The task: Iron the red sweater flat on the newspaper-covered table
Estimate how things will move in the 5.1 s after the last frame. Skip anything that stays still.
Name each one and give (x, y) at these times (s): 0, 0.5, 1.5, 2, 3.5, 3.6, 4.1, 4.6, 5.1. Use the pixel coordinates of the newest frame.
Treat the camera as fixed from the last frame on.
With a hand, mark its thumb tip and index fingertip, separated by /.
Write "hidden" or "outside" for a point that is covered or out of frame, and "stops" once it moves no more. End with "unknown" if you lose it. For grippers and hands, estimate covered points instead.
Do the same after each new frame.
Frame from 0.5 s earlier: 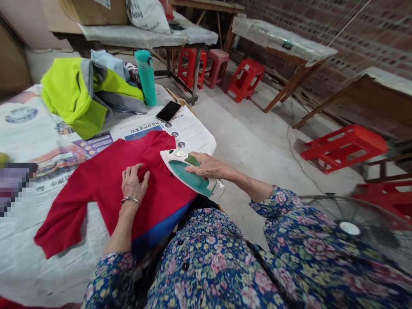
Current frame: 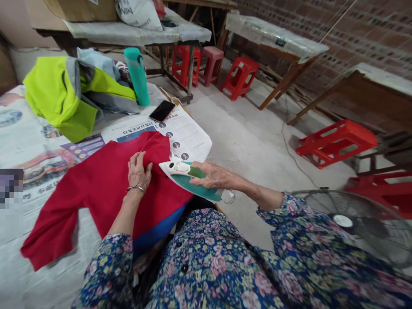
teal and white iron: (192, 180) (173, 159) (178, 182) (180, 182) (180, 182) (180, 182) (176, 184) (170, 184) (177, 185)
red sweater with blue hem: (129, 185) (129, 185) (139, 189) hidden (144, 192) (142, 193) (141, 194) (139, 196) (138, 198)
left hand: (149, 164)/(146, 151) (136, 163)/(138, 154) (141, 160)/(140, 155) unknown
right hand: (188, 183)/(189, 174) (164, 159)/(169, 154) (176, 188)/(175, 180) (176, 187)/(173, 180) (175, 186)/(175, 179) (175, 186)/(174, 179) (170, 189)/(168, 180) (165, 191)/(161, 181) (172, 192)/(168, 182)

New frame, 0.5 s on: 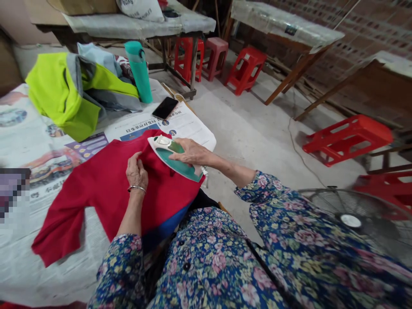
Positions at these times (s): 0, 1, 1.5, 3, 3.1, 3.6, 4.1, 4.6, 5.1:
teal and white iron: (176, 158) (181, 181) (183, 181) (183, 181) (183, 182) (179, 183) (174, 184) (181, 185) (170, 185)
red sweater with blue hem: (127, 189) (143, 189) hidden (148, 193) (146, 193) (144, 194) (143, 197) (141, 199) (142, 201)
right hand: (167, 158)/(172, 153) (179, 187)/(178, 179) (179, 187)/(177, 179) (179, 186)/(178, 179) (179, 186)/(178, 178) (174, 188)/(171, 180) (168, 190)/(165, 180) (176, 192)/(171, 182) (162, 192)/(159, 181)

